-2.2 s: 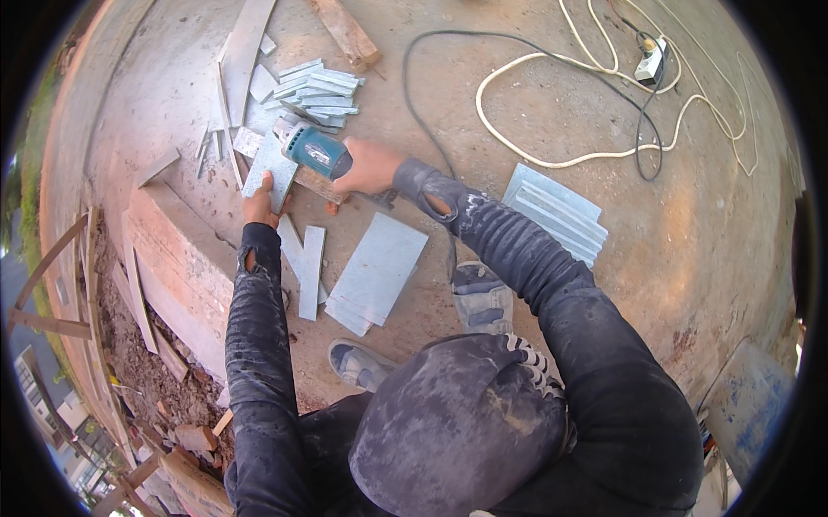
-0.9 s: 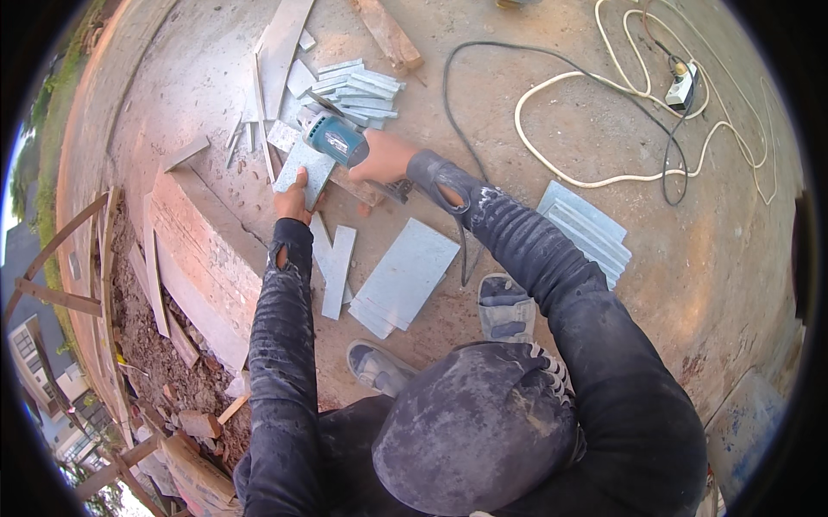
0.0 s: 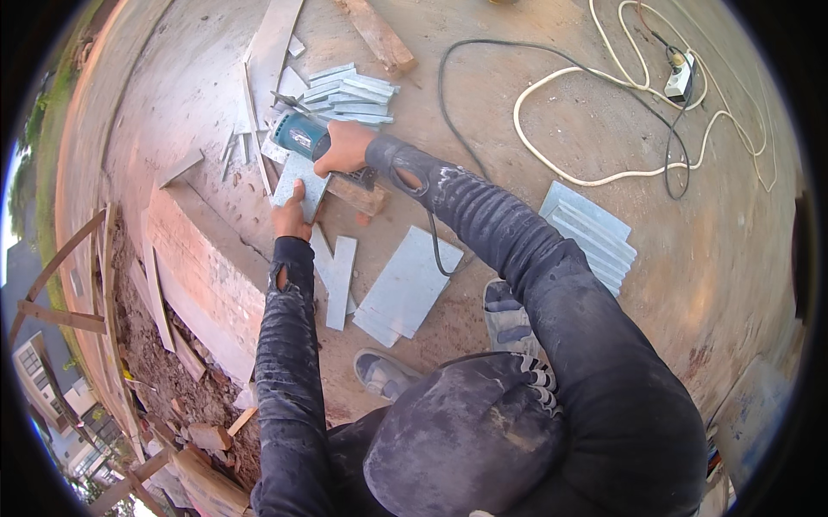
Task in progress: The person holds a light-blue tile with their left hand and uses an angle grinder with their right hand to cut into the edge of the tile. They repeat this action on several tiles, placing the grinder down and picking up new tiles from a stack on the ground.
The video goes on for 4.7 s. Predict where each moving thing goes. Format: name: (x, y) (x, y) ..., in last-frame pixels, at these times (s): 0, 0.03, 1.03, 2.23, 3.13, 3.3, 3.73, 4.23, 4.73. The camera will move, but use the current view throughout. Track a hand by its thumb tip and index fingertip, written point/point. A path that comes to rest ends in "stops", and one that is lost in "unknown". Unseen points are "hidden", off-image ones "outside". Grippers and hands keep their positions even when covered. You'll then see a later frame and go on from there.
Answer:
teal angle grinder: (304, 136) (301, 134) (429, 99) (448, 142) (503, 137) (503, 131) (476, 121) (453, 122) (417, 128)
light-blue rectangular tile: (304, 174) (303, 176) (233, 292) (222, 298) stops
light-blue rectangular tile: (413, 280) (413, 280) (413, 280) (414, 276) (419, 283) (420, 273) (320, 157) (310, 156) (318, 165)
left hand: (297, 183)/(294, 183) (297, 183)/(292, 183) (223, 318)/(224, 313) (428, 318)/(389, 272) (413, 294)/(441, 266) (404, 296)/(409, 231) (336, 181)/(291, 160) (326, 176)/(271, 151) (297, 187)/(280, 210)
right hand: (323, 174)/(337, 144) (324, 174)/(338, 144) (451, 155)/(453, 132) (458, 189)/(464, 165) (504, 181)/(510, 166) (506, 176)/(512, 162) (483, 170)/(487, 145) (462, 176)/(465, 149) (426, 176)/(429, 149)

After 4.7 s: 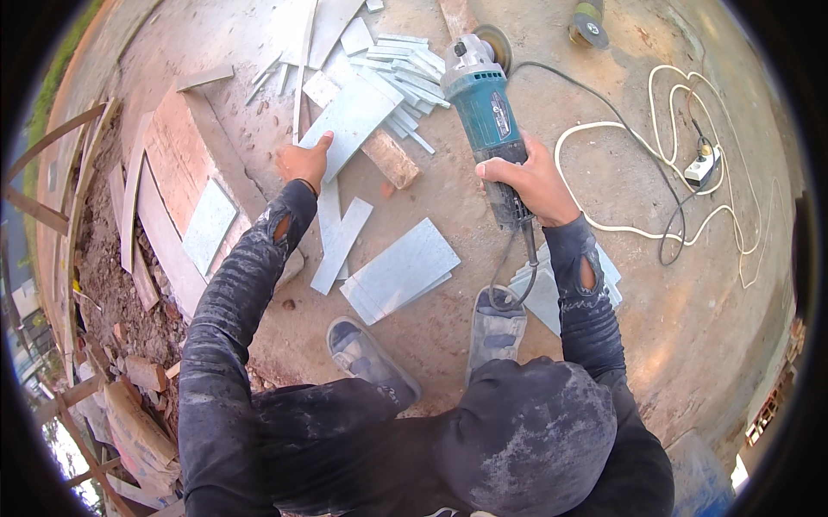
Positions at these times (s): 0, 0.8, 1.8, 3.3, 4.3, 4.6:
teal angle grinder: (489, 123) (462, 125) (358, 109) (342, 101) stops
light-blue rectangular tile: (349, 123) (341, 127) (327, 137) stops
left hand: (322, 137)/(293, 155) (315, 147)/(314, 149) (316, 136)/(314, 140) stops
right hand: (484, 169)/(487, 146) (461, 175)/(461, 152) (373, 153)/(389, 126) (353, 143)/(376, 117) stops

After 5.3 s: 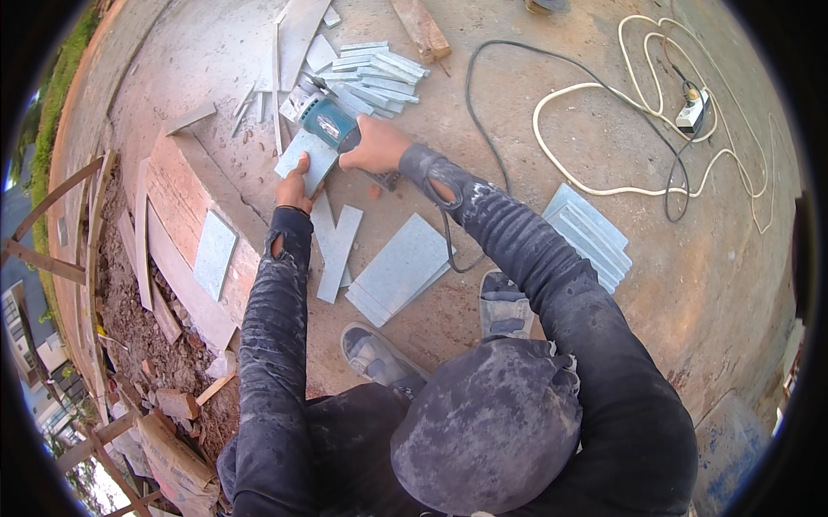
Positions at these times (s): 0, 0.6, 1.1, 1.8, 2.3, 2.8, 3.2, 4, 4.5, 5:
teal angle grinder: (329, 123) (336, 128) (345, 134) (356, 142) (363, 149) (373, 155) (377, 158) (374, 155) (364, 147) (359, 142)
right hand: (346, 163)/(364, 128) (355, 166)/(373, 134) (367, 172)/(380, 147) (376, 189)/(388, 154) (378, 191)/(395, 157) (388, 195)/(400, 161) (399, 199)/(402, 163) (394, 195)/(402, 159) (382, 191)/(394, 155) (378, 190)/(390, 155)

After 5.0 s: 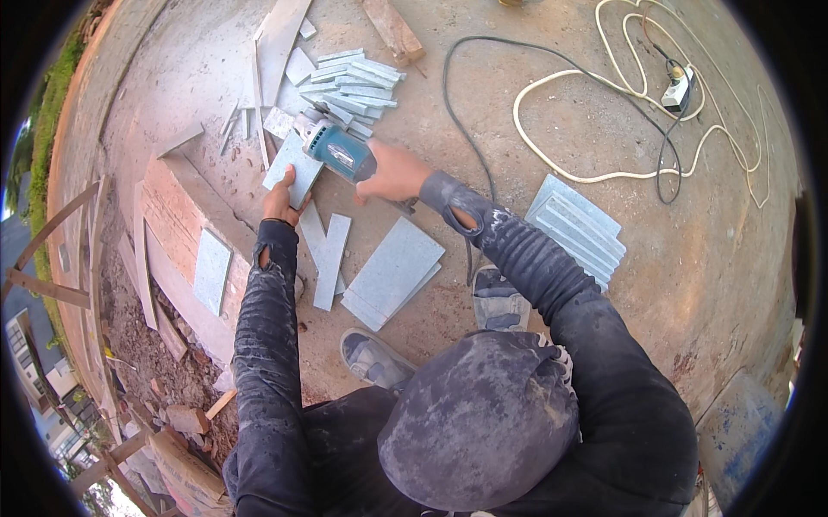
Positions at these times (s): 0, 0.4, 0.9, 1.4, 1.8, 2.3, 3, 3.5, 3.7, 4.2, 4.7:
teal angle grinder: (340, 151) (332, 146) (320, 141) (312, 134) (306, 131) (303, 129) (306, 130) (308, 132) stops
right hand: (362, 197)/(373, 161) (357, 184)/(367, 155) (344, 176)/(356, 150) (333, 172)/(348, 144) (325, 170)/(342, 141) (320, 167)/(338, 139) (324, 169)/(342, 139) (326, 170)/(345, 140) (327, 171)/(344, 140) (330, 171)/(349, 141) (333, 172)/(351, 143)

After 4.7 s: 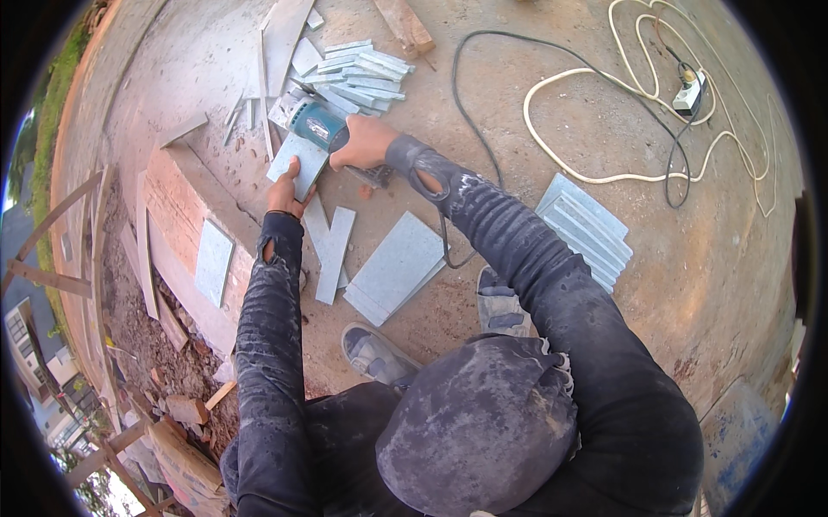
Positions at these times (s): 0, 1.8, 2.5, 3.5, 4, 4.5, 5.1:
teal angle grinder: (318, 125) (327, 131) (331, 133) (338, 137) (340, 139) stops
right hand: (338, 165)/(358, 135) (348, 171)/(365, 140) (351, 170)/(367, 144) (358, 174)/(374, 148) (362, 177)/(376, 151) (367, 184)/(378, 155) (368, 188)/(379, 158)

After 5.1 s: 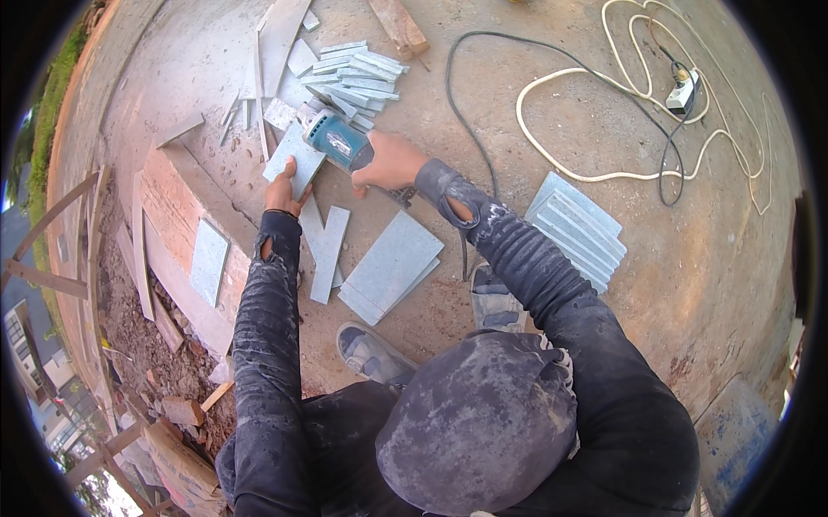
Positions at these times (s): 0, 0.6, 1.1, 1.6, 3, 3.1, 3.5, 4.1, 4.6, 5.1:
teal angle grinder: (339, 141) (341, 143) (345, 145) (345, 146) (379, 136) (393, 126) (432, 118) (411, 130) (416, 128) (407, 135)
light-blue rectangular tile: (296, 155) (297, 157) (298, 156) (297, 156) (307, 149) (304, 151) (246, 162) (206, 264) (218, 257) (214, 259)
left hand: (292, 157)/(290, 164) (291, 156)/(291, 165) (291, 156)/(291, 165) (291, 156)/(290, 164) (289, 165)/(290, 164) (284, 168)/(285, 164) (215, 179)/(221, 170) (187, 286)/(193, 282) (208, 276)/(208, 290) (202, 281)/(201, 294)
right hand: (362, 187)/(374, 158) (364, 187)/(375, 158) (365, 188)/(377, 158) (364, 189)/(377, 159) (393, 178)/(405, 150) (407, 173)/(420, 144) (438, 160)/(445, 132) (422, 170)/(426, 151) (425, 172)/(428, 154) (415, 174)/(419, 158)

